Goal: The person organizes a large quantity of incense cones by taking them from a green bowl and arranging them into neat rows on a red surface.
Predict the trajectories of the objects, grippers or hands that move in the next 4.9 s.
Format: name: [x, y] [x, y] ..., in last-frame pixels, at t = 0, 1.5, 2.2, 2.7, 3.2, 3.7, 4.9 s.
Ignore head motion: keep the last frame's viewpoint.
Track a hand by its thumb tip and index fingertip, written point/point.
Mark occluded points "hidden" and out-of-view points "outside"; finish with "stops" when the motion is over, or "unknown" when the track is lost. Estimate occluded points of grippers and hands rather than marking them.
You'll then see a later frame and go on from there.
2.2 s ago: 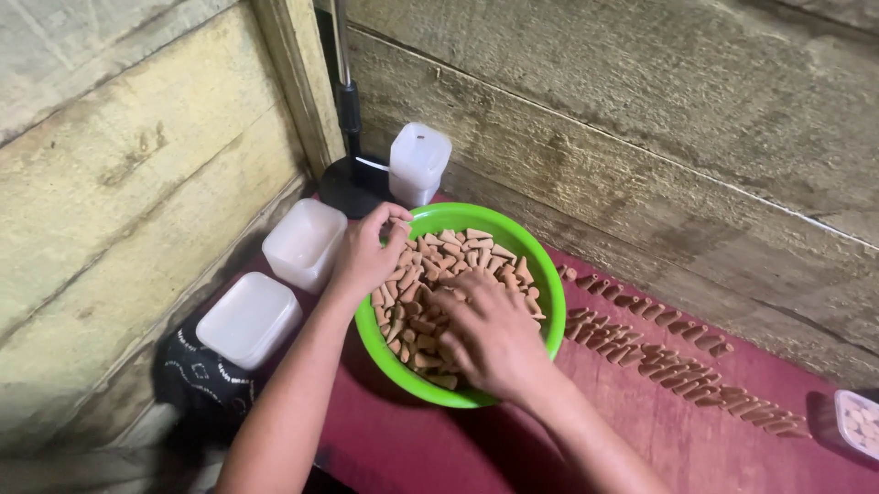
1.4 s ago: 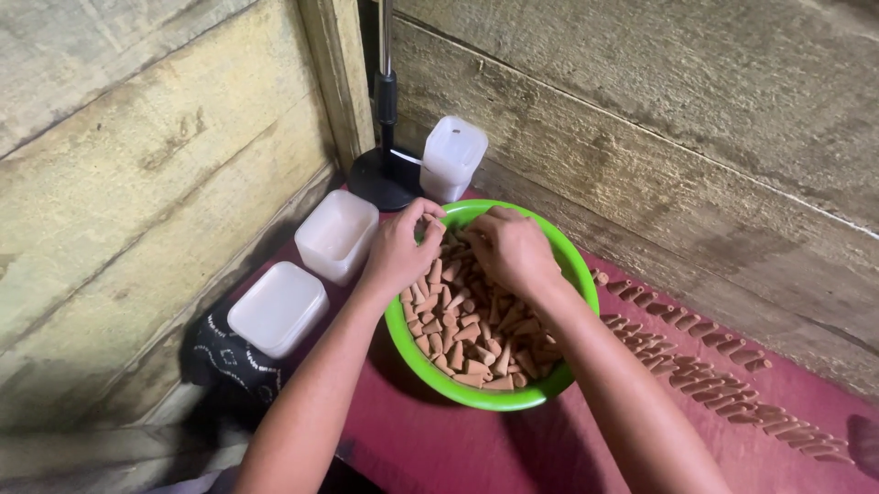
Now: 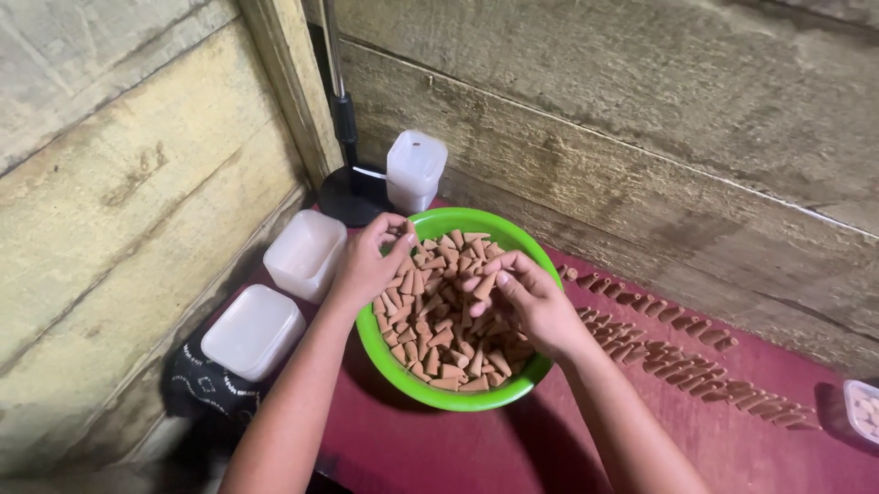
brown incense cone: [485, 285] [768, 433] [750, 417] [750, 413] [754, 412] [756, 418] hidden
left hand: [412, 241]/[412, 226] [746, 422]/[746, 416] [733, 407]/[728, 401] [732, 409]/[728, 400] [726, 407]/[734, 395] [712, 394]/[704, 387] [695, 391]/[695, 381]
right hand: [499, 274]/[484, 267] [771, 434]/[771, 418] [750, 423]/[754, 413] [748, 418]/[750, 407] [749, 416]/[754, 406] [761, 426]/[769, 422] [716, 399]/[725, 396]

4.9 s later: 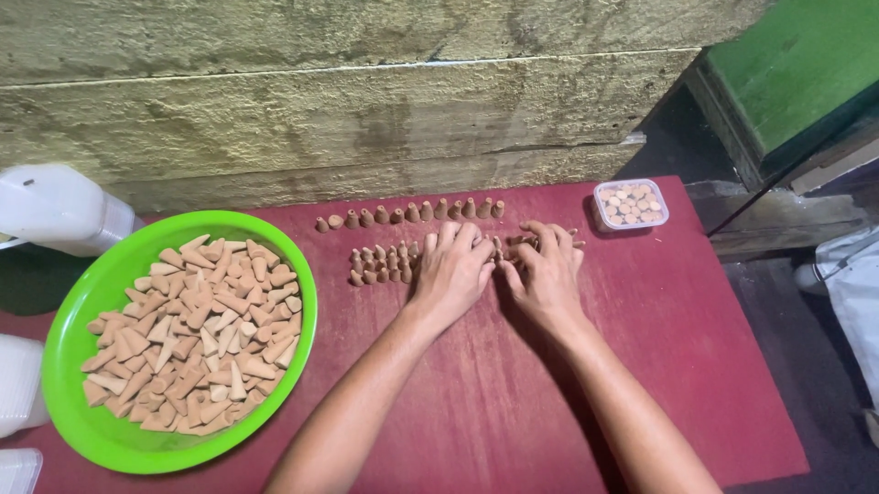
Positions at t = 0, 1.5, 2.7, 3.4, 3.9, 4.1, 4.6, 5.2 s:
left hand: [488, 269]/[483, 262] [322, 453]/[327, 443] [104, 376]/[102, 354] [62, 392]/[70, 353] [77, 387]/[89, 355] [88, 383]/[102, 354] [96, 374]/[112, 351] [262, 382]/[278, 331]
right hand: [507, 266]/[512, 260] [436, 349]/[431, 355] [243, 325]/[230, 285] [96, 458]/[77, 431] [209, 429]/[198, 375] [196, 410]/[172, 374] [220, 264]/[207, 252] [265, 245]/[250, 245]

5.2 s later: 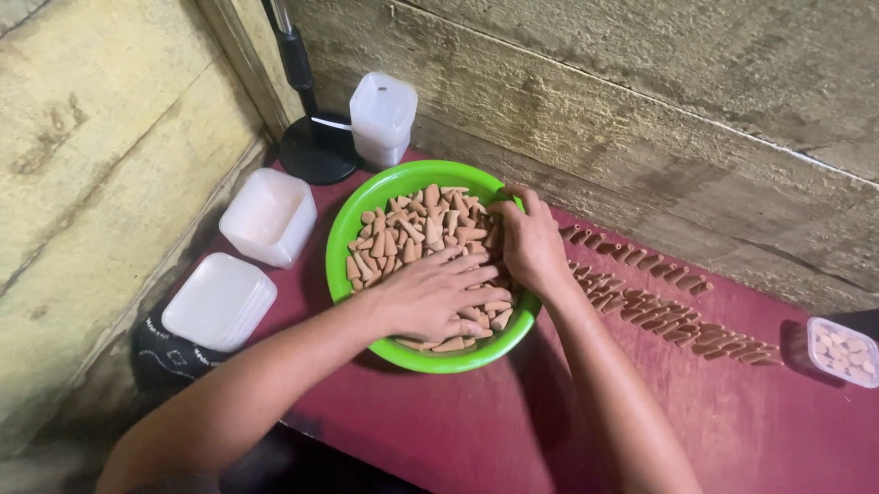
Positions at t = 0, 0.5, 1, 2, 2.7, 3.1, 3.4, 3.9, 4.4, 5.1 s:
left hand: [484, 332]/[501, 296] [466, 246]/[463, 237] [464, 263]/[464, 217] [402, 265]/[402, 276] [412, 226]/[404, 222] [413, 198]/[426, 189] [378, 195]/[389, 187] [407, 222]/[416, 214] [390, 212]/[407, 201] [336, 234]/[347, 191]
right hand: [505, 218]/[492, 212] [507, 215]/[494, 214] [516, 214]/[495, 210] [520, 226]/[495, 219] [520, 227]/[495, 220] [517, 231]/[494, 223] [517, 225]/[495, 221] [516, 223]/[495, 221] [513, 224]/[495, 221] [464, 219]/[446, 216]

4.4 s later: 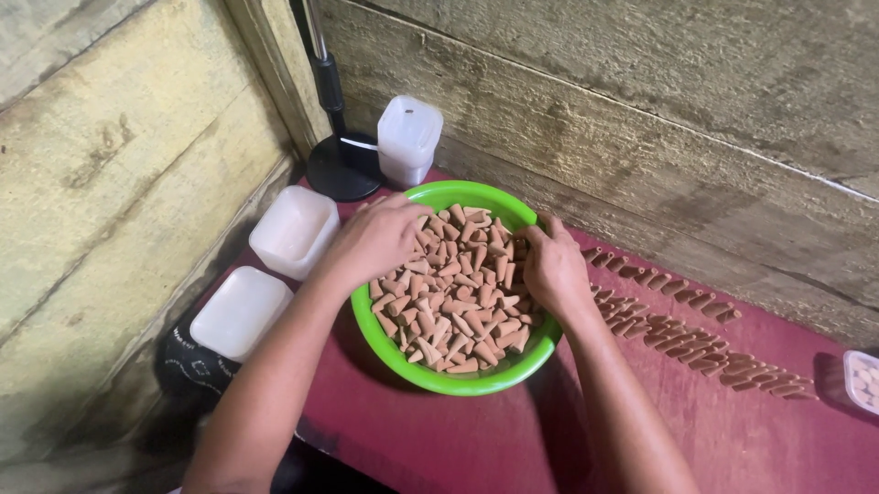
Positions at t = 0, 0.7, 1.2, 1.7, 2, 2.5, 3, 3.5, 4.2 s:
left hand: [413, 230]/[430, 220] [359, 250]/[372, 208] [352, 245]/[365, 205] [354, 245]/[372, 211] [352, 246]/[375, 214] [354, 245]/[377, 219] stops
right hand: [534, 245]/[515, 242] [485, 239]/[468, 236] [423, 285]/[426, 285] [424, 256]/[417, 249] [402, 269]/[401, 249] [396, 276]/[392, 257] [401, 269]/[389, 251] [398, 279]/[397, 262] [487, 264]/[488, 251]

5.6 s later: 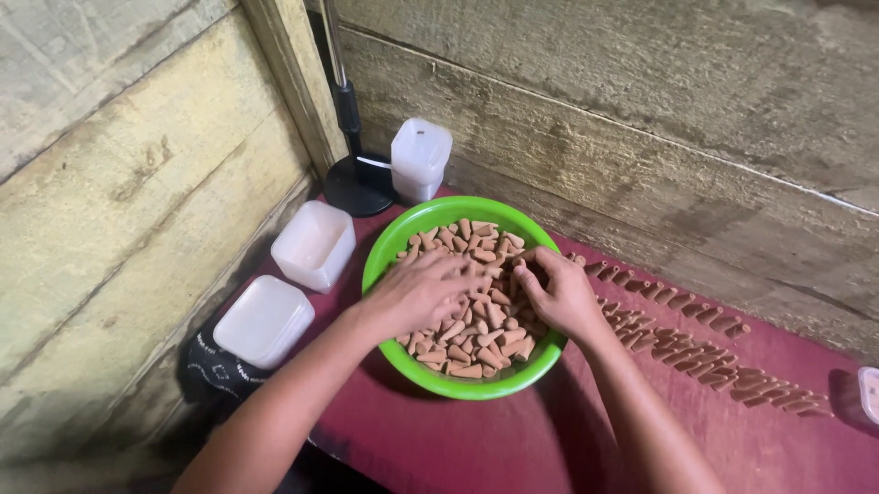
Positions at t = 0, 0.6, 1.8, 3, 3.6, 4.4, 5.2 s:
left hand: [458, 311]/[482, 288] [434, 304]/[437, 283] [447, 292]/[450, 275] [509, 364]/[528, 349] [455, 286]/[461, 277] [502, 348]/[514, 338] [511, 352]/[518, 338]

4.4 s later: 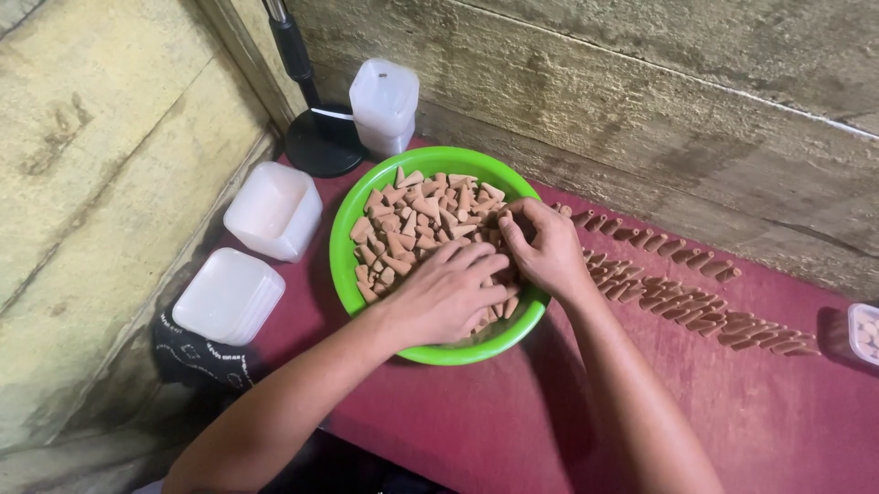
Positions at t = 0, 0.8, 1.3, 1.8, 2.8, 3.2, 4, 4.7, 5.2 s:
brown incense cone: hidden hidden [465, 278] [461, 260] [453, 228] [524, 391] [792, 363] hidden hidden
brown incense cone: [505, 215] [512, 211] [514, 213] [514, 213] [547, 231] [673, 419] [800, 373] hidden hidden
left hand: [483, 310]/[495, 298] [493, 313]/[499, 299] [459, 285]/[473, 250] [503, 309]/[519, 301] [477, 233]/[474, 222] [516, 388]/[520, 386] [785, 367]/[788, 360] [750, 352]/[754, 344] [754, 354]/[763, 342]
right hand: [503, 220]/[499, 212] [506, 215]/[501, 212] [511, 220]/[509, 208] [511, 220]/[508, 209] [545, 234]/[543, 218] [667, 419]/[657, 417] [787, 373]/[798, 362] [773, 360]/[781, 345] [771, 360]/[785, 346]

